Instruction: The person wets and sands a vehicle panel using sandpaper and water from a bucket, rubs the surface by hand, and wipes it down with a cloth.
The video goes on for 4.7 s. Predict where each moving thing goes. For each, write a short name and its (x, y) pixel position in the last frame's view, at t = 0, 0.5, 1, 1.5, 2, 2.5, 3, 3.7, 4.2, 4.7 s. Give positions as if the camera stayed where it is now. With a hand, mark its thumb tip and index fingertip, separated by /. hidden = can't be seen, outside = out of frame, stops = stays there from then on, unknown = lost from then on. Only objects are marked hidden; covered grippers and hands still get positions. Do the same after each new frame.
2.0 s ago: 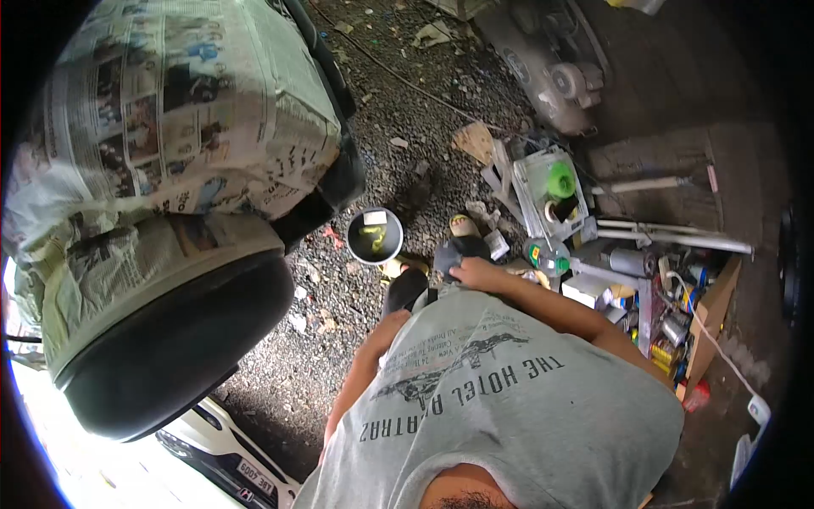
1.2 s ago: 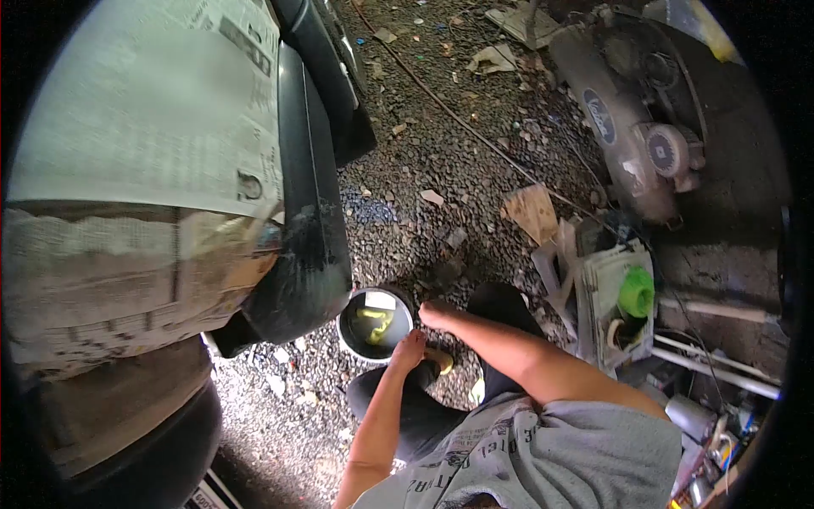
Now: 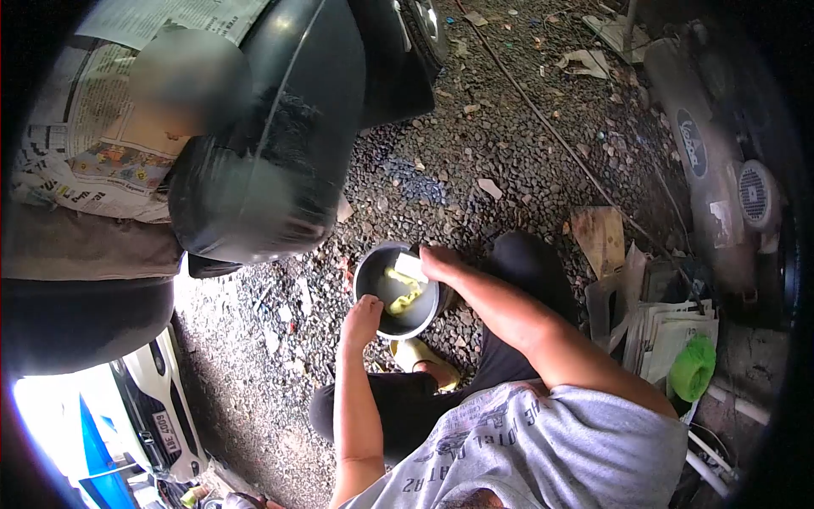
round gray water bucket: (397, 290) (415, 278) stops
left hand: (380, 303)/(376, 302) (230, 284)/(236, 279) (191, 248)/(186, 242) (203, 238)/(179, 248) (216, 230)/(174, 250) (218, 233)/(178, 252) (229, 231)/(182, 253) (217, 233)/(180, 253) (196, 250)/(179, 245) (201, 242)/(179, 241)
right hand: (425, 256)/(429, 255) (439, 246)/(446, 248) (419, 259)/(421, 260) (433, 267)/(434, 269) (468, 217)/(471, 201) (290, 226)/(300, 154) (267, 228)/(275, 144) (305, 56)/(313, 31) (322, 90)/(339, 59) (306, 265)/(290, 201)

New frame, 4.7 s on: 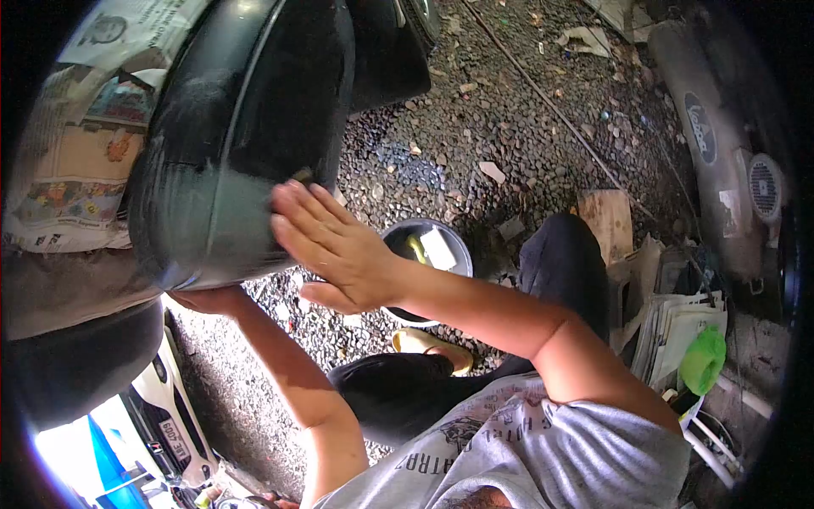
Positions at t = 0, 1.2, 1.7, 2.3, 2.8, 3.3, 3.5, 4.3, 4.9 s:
left hand: (180, 263)/(158, 263) (188, 257)/(157, 274) (193, 251)/(158, 269) (198, 250)/(159, 272) (207, 250)/(163, 267) (204, 247)/(162, 263) (197, 249)/(160, 269) (210, 250)/(163, 272) (197, 250)/(166, 268)
right hand: (301, 292)/(273, 217) (272, 148)/(290, 71) (326, 121)/(342, 91) (345, 142)/(334, 129) (332, 229)/(333, 210) (327, 213)/(330, 161) (295, 203)/(317, 130) (259, 319)/(222, 260) (251, 222)/(256, 115)

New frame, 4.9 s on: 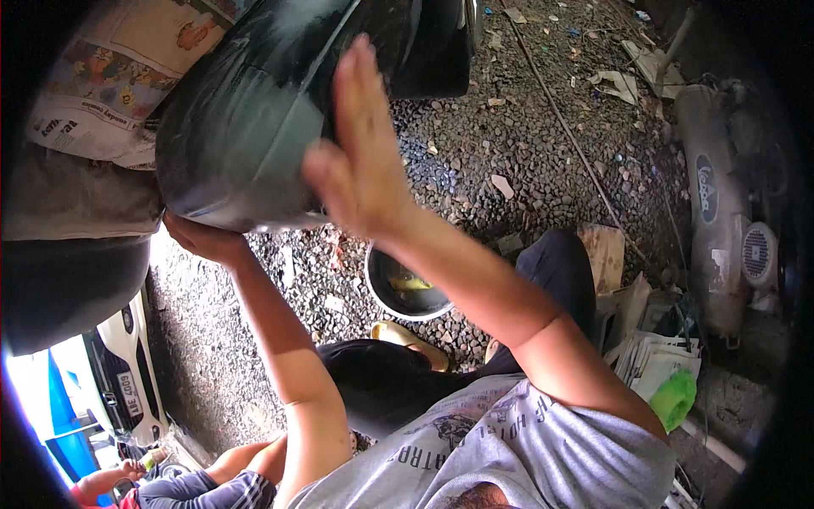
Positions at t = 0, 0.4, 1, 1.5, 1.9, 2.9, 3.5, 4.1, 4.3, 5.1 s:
dark sandpaper sheet: hidden hidden hidden (418, 255) (401, 263) (390, 242) (384, 245) (388, 255) (397, 253) (399, 263)
left hand: (209, 191)/(170, 203) (203, 189)/(168, 200) (188, 201)/(167, 200) (191, 263)/(197, 250) (379, 264)/(370, 262) (383, 243)/(387, 243) (376, 244)/(379, 243) (364, 237)/(371, 244) (362, 235)/(373, 240) (355, 243)/(347, 227)
right hand: (311, 159)/(347, 57) (290, 181)/(312, 77) (354, 282)/(335, 246) (425, 243)/(420, 240) (406, 248)/(400, 246) (414, 229)/(416, 220) (416, 242)/(406, 226) (412, 237)/(410, 228) (421, 225)/(417, 205) (423, 296)/(423, 296)

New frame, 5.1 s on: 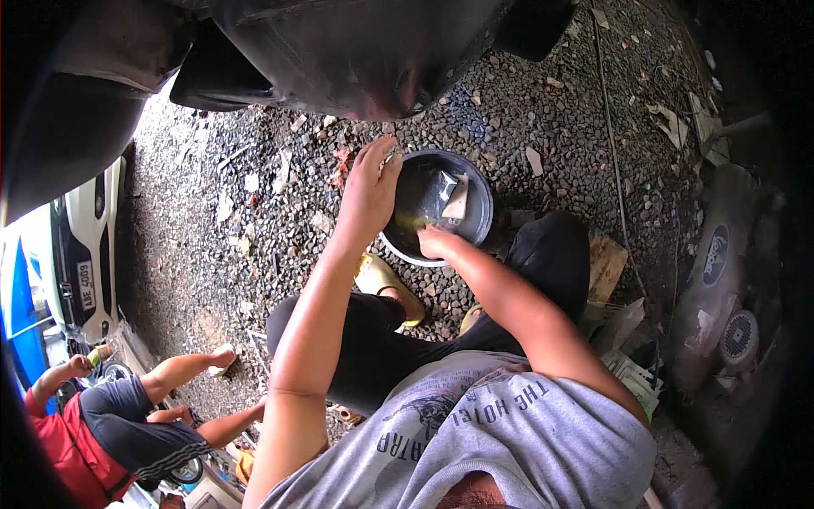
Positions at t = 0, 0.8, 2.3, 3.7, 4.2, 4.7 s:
dark sandpaper sheet: (436, 197) hidden (428, 174) (410, 171) (401, 177) (412, 175)
whitish sanding block: (455, 199) (455, 199) (455, 199) (429, 173) (422, 174) (427, 189)
left hand: (395, 158)/(389, 138) (392, 195)/(388, 181) (409, 182)/(413, 179) (408, 176)/(416, 172) (404, 177)/(405, 172) (398, 190)/(385, 167)
right hand: (425, 241)/(423, 240) (421, 229)/(420, 229) (440, 172)/(436, 170) (415, 192)/(439, 154) (413, 193)/(432, 153) (408, 204)/(426, 177)

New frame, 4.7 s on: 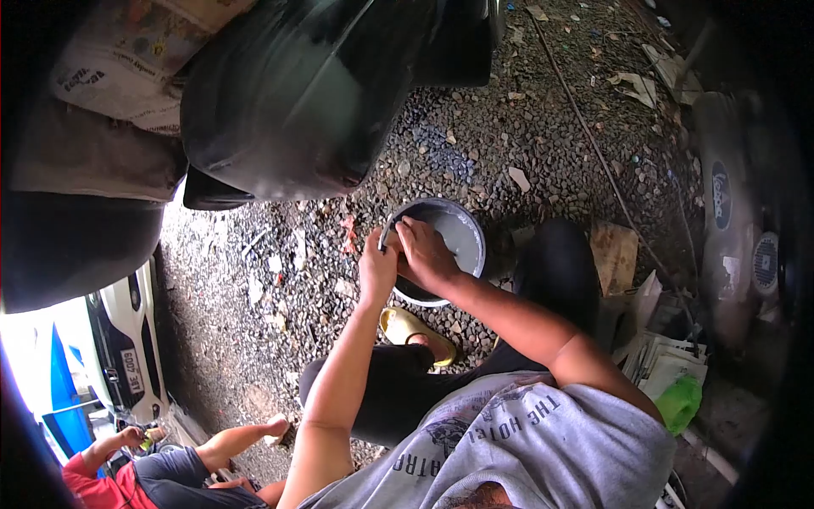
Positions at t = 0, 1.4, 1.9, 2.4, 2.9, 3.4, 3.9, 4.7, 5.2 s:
dark sandpaper sheet: (388, 229) (341, 72) (328, 142) (340, 74) (362, 42) (363, 146) (367, 80) (339, 140) (364, 171)
whitish sanding block: (396, 238) (360, 41) (350, 110) (370, 47) (389, 28) (342, 158) (390, 62) (357, 108) (344, 181)
left hand: (388, 244)/(374, 228) (202, 197)/(183, 150) (196, 190)/(183, 141) (199, 189)/(182, 140) (200, 192)/(185, 144) (199, 190)/(188, 140) (200, 190)/(187, 145) (203, 189)/(189, 146) (197, 193)/(186, 147)
right hand: (396, 255)/(402, 228) (343, 97)/(370, 26) (330, 155)/(354, 96) (342, 96)/(380, 45) (358, 74)/(394, 22) (328, 198)/(342, 141) (360, 113)/(396, 57) (338, 147)/(374, 88) (338, 217)/(347, 172)

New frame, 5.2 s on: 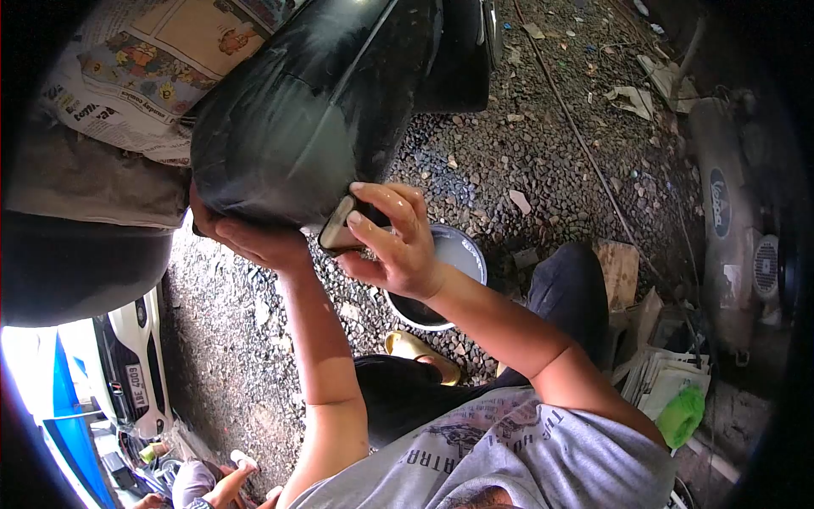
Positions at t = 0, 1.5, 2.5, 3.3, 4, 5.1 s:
dark sandpaper sheet: (366, 213) (328, 154) (343, 137) (361, 138) (322, 166) (291, 195)
whitish sanding block: (347, 225) (346, 133) (362, 119) (380, 122) (340, 138) (313, 161)
right hand: (343, 254)/(350, 216) (335, 167)/(359, 116) (344, 158)/(375, 96) (357, 158)/(394, 112) (321, 183)/(349, 107) (311, 203)/(315, 134)

